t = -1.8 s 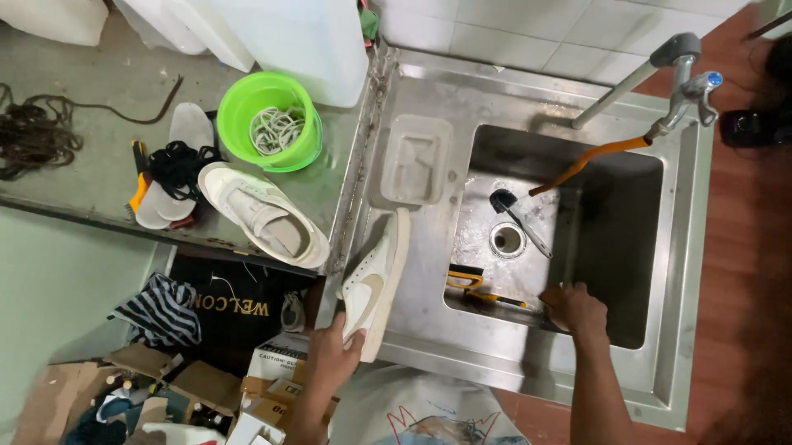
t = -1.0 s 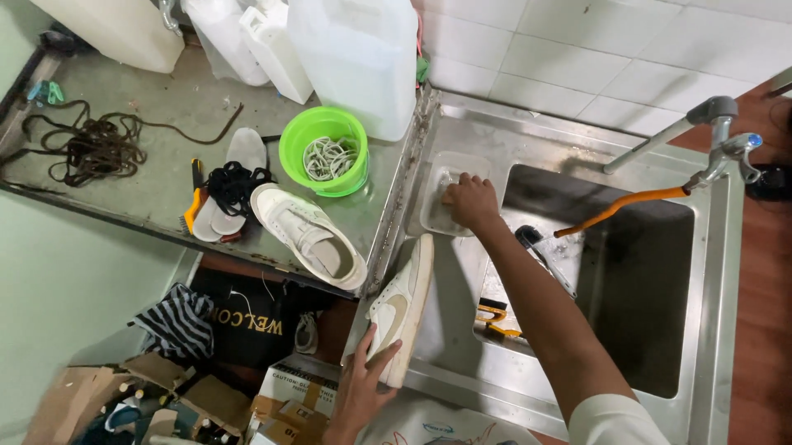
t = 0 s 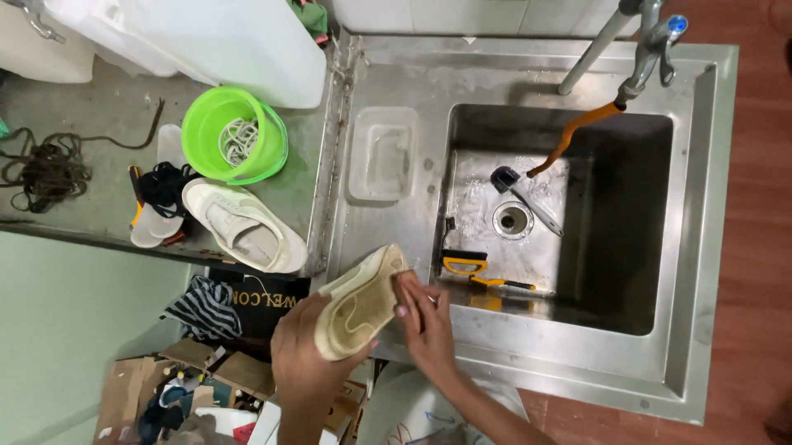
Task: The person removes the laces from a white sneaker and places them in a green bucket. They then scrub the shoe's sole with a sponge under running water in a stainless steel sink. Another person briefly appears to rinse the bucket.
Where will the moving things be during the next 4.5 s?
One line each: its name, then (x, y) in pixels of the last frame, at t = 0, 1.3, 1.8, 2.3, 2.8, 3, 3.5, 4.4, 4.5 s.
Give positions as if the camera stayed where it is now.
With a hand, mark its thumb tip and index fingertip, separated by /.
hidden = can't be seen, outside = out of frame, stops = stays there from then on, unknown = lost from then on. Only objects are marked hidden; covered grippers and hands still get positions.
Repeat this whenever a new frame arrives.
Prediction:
white sneaker with tan sole: (361, 303) (342, 296) (342, 302) (337, 301) (334, 297) (340, 306) (349, 303) (356, 315) (359, 310)
small wooden scrub brush: (403, 290) (400, 260) (393, 236) (406, 258) (384, 228) (406, 267) (395, 266) (376, 286) (394, 240)
left hand: (375, 341)/(326, 298) (348, 337)/(301, 303) (339, 346)/(293, 308) (331, 345)/(287, 309) (331, 341)/(289, 306) (335, 342)/(293, 307) (353, 342)/(307, 308) (368, 347)/(323, 318) (369, 349)/(324, 318)
right hand: (404, 302)/(410, 276) (399, 273)/(400, 245) (395, 249)/(392, 227) (402, 261)/(398, 237) (386, 244)/(382, 224) (402, 276)/(399, 249) (395, 282)/(387, 256) (378, 288)/(365, 264) (391, 255)/(381, 236)

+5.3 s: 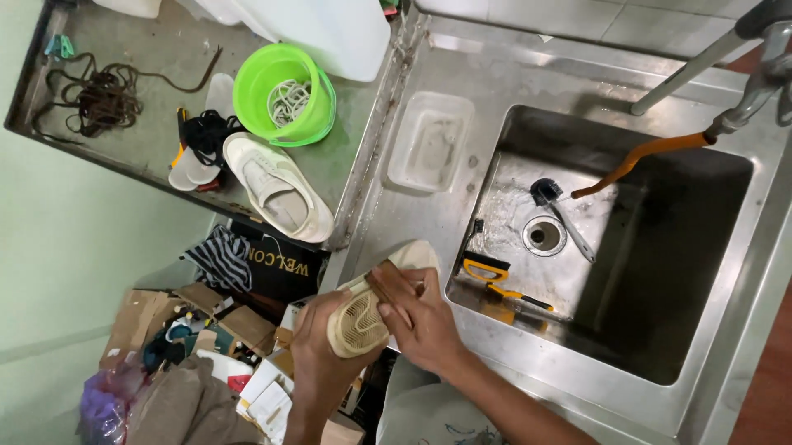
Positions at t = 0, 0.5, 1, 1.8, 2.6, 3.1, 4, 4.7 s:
small wooden scrub brush: (390, 284) (431, 245) (409, 303) (424, 274) (431, 255) (435, 252) (426, 316) (423, 305)
right hand: (396, 288)/(388, 257) (424, 262)/(422, 236) (402, 320)/(396, 286) (423, 294)/(424, 262) (431, 265)/(430, 240) (433, 265)/(433, 240) (426, 335)/(426, 302) (423, 318)/(425, 290)

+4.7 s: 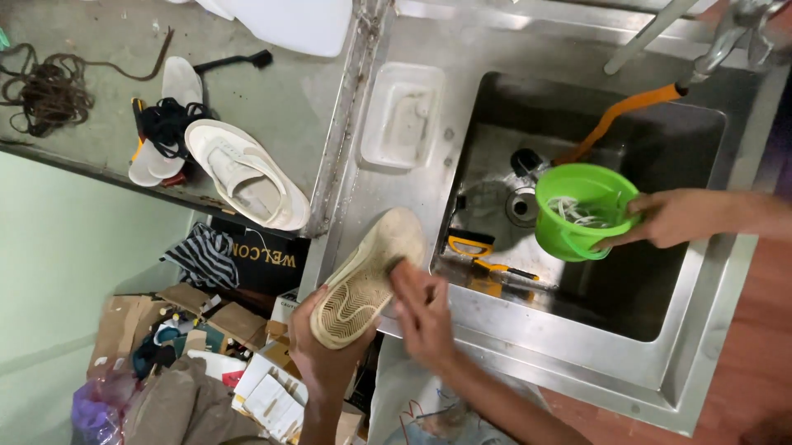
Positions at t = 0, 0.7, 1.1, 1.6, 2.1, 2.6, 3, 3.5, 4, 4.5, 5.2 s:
white sneaker with tan sole: (365, 278) (366, 274) (358, 272) (344, 263) (337, 256) (341, 260) (345, 245) (348, 249) (346, 252) (348, 257) (354, 259)
small wooden scrub brush: (406, 279) (400, 279) (402, 279) (419, 239) (417, 204) (391, 290) (432, 224) (398, 253) (419, 200) (364, 243) (399, 219)
left hand: (375, 316)/(320, 292) (373, 319)/(321, 290) (357, 317)/(308, 280) (331, 311)/(293, 268) (319, 304)/(288, 263) (322, 305)/(289, 266) (327, 294)/(294, 254) (332, 299)/(296, 258) (334, 302)/(296, 262) (345, 305)/(305, 265) (357, 308)/(314, 262)
right hand: (407, 292)/(407, 264) (409, 287)/(402, 261) (405, 285)/(400, 256) (410, 258)/(411, 229) (410, 223)/(414, 195) (401, 288)/(402, 258) (429, 244)/(434, 215) (399, 265)/(393, 238) (412, 218)/(413, 187) (376, 257)/(360, 226) (392, 236)/(391, 202)

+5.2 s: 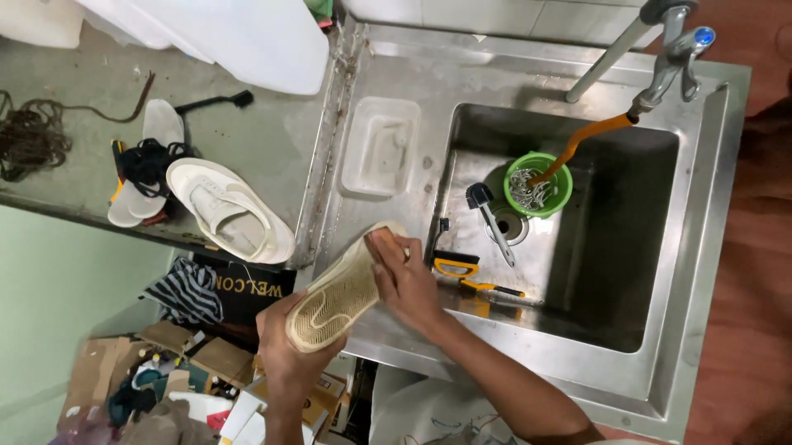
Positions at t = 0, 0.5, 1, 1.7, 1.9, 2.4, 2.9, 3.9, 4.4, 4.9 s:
white sneaker with tan sole: (343, 289) (348, 282) (347, 271) (339, 271) (339, 269) (329, 264) stops
small wooden scrub brush: (385, 246) (390, 240) (394, 286) (403, 247) (410, 227) (370, 278) (362, 249) (364, 229) (364, 281) (388, 249)
left hand: (348, 338)/(302, 295) (349, 324)/(316, 279) (337, 321)/(306, 276) (332, 326)/(298, 279) (331, 325)/(298, 277) (317, 311)/(289, 266) (339, 303)/(317, 251) (333, 302)/(301, 250) (326, 312)/(293, 259) (318, 313)/(294, 262)
right hand: (379, 263)/(376, 231) (387, 263)/(384, 231) (389, 291)/(389, 259) (396, 258)/(402, 227) (404, 244)/(409, 215) (371, 290)/(378, 257) (352, 276)/(357, 239) (357, 255)/(362, 221) (354, 289)/(359, 254) (379, 274)/(388, 241)

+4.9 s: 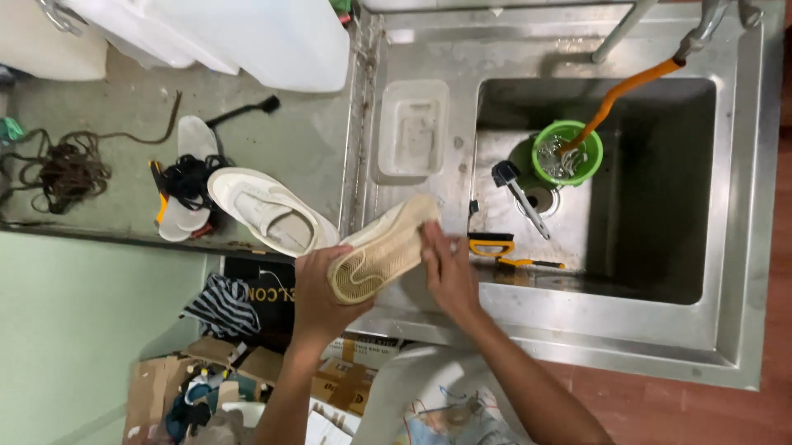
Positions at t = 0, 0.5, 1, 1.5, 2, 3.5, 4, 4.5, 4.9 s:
white sneaker with tan sole: (384, 251) (381, 254) (385, 255) (385, 265) (384, 264) (384, 261) (372, 270) stops
small wooden scrub brush: (432, 237) (432, 257) (420, 249) (407, 240) (378, 266) (374, 271) (396, 235) (411, 215) (416, 205)
left hand: (376, 304)/(347, 257) (375, 298)/(342, 253) (377, 303)/(346, 259) (386, 313)/(355, 270) (389, 308)/(355, 284) (376, 311)/(338, 297) (371, 315)/(324, 293) (364, 316)/(322, 291) (362, 311)/(320, 287)
right hand: (427, 263)/(431, 230) (425, 269)/(437, 237) (411, 273)/(414, 239) (390, 269)/(384, 239) (371, 287)/(364, 259) (371, 291)/(362, 261) (391, 251)/(384, 226) (411, 223)/(409, 195) (406, 216)/(401, 194)

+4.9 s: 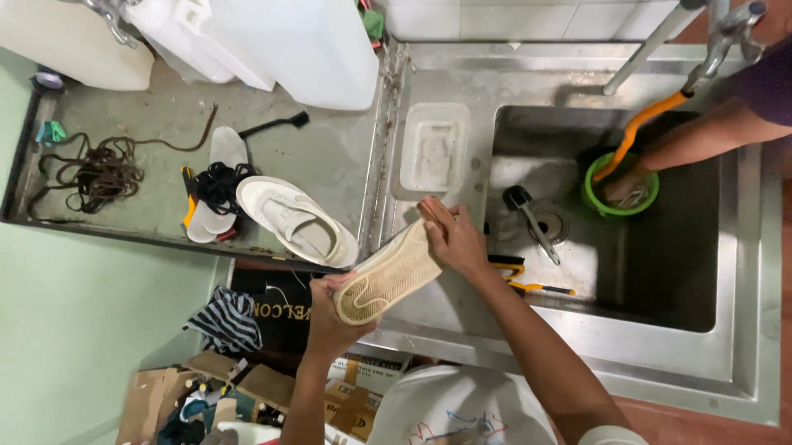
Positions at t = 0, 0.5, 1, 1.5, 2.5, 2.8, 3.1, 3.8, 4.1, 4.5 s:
white sneaker with tan sole: (389, 273) (392, 270) (409, 273) (422, 278) (429, 277) (429, 280) (427, 279) (430, 283) (433, 283) (439, 281)
small wooden scrub brush: (434, 213) (399, 262) (457, 266) (465, 260) (448, 345) (449, 344) (453, 340) (467, 313) (460, 333) (471, 316)
left hand: (379, 313)/(339, 287) (387, 316)/(346, 288) (411, 324)/(371, 281) (436, 322)/(406, 286) (435, 323)/(397, 309) (441, 333)/(398, 312) (432, 335)/(393, 311) (435, 345)/(391, 306) (443, 346)/(402, 321) (447, 342)/(408, 318)
right hand: (424, 223)/(419, 202) (398, 276)/(393, 243) (456, 284)/(461, 246) (463, 272)/(458, 243) (435, 373)/(436, 324) (431, 365)/(434, 320) (435, 363)/(439, 321) (446, 340)/(453, 301) (444, 357)/(451, 313) (447, 351)/(449, 317)

